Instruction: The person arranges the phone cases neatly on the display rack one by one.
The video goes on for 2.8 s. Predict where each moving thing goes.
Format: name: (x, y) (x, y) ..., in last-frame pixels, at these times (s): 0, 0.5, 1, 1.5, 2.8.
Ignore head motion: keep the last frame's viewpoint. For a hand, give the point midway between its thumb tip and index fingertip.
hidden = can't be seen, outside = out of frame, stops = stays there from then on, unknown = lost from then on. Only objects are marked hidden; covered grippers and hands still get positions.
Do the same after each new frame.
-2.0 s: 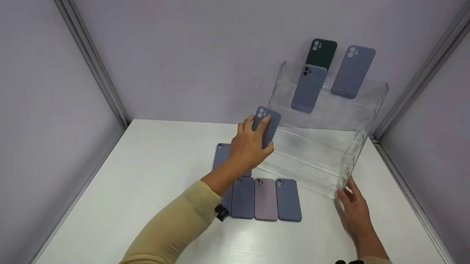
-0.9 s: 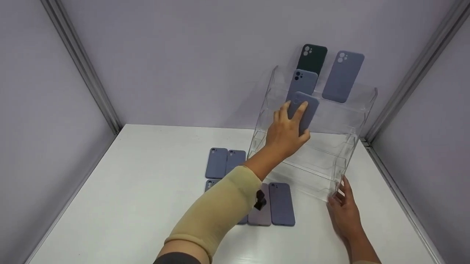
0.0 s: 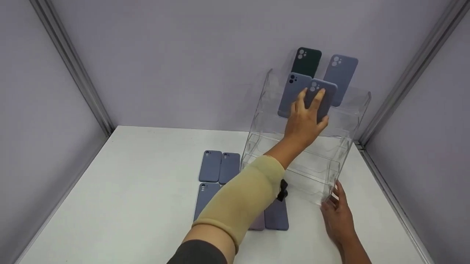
blue-gray phone case: (319, 101) (323, 99) (328, 102) stops
left hand: (325, 103) (331, 99) (333, 104) (333, 106) (283, 123)

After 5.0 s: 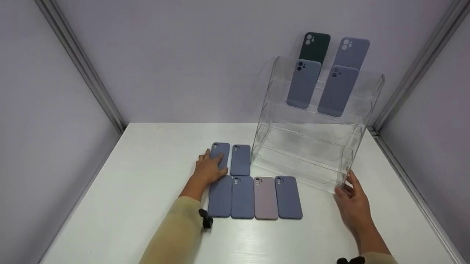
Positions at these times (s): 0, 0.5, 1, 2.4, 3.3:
blue-gray phone case: (219, 158) (218, 157) (217, 154) (261, 119) (292, 102)
left hand: (226, 159) (225, 159) (223, 157) (267, 127) (297, 110)

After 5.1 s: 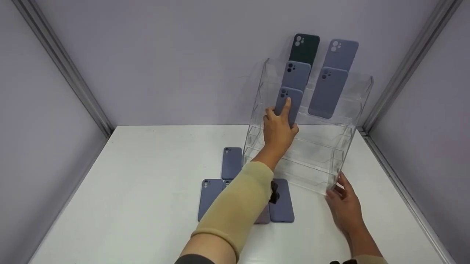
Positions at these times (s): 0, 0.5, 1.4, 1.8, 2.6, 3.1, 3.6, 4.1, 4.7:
blue-gray phone case: (209, 197) (209, 197) (209, 197) (209, 197) (202, 207) (201, 206) (199, 203) (201, 192) (230, 168)
left hand: (293, 110) (291, 111) (246, 136) (224, 159) (216, 193) (215, 195) (211, 194) (216, 182) (245, 161)

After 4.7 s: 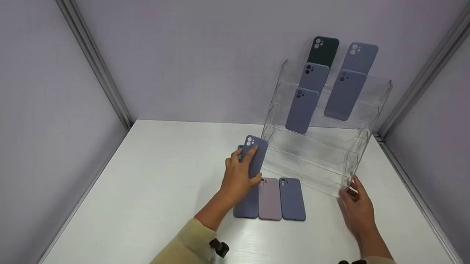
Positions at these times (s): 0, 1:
blue-gray phone case: (253, 157) (315, 138)
left hand: (259, 159) (321, 143)

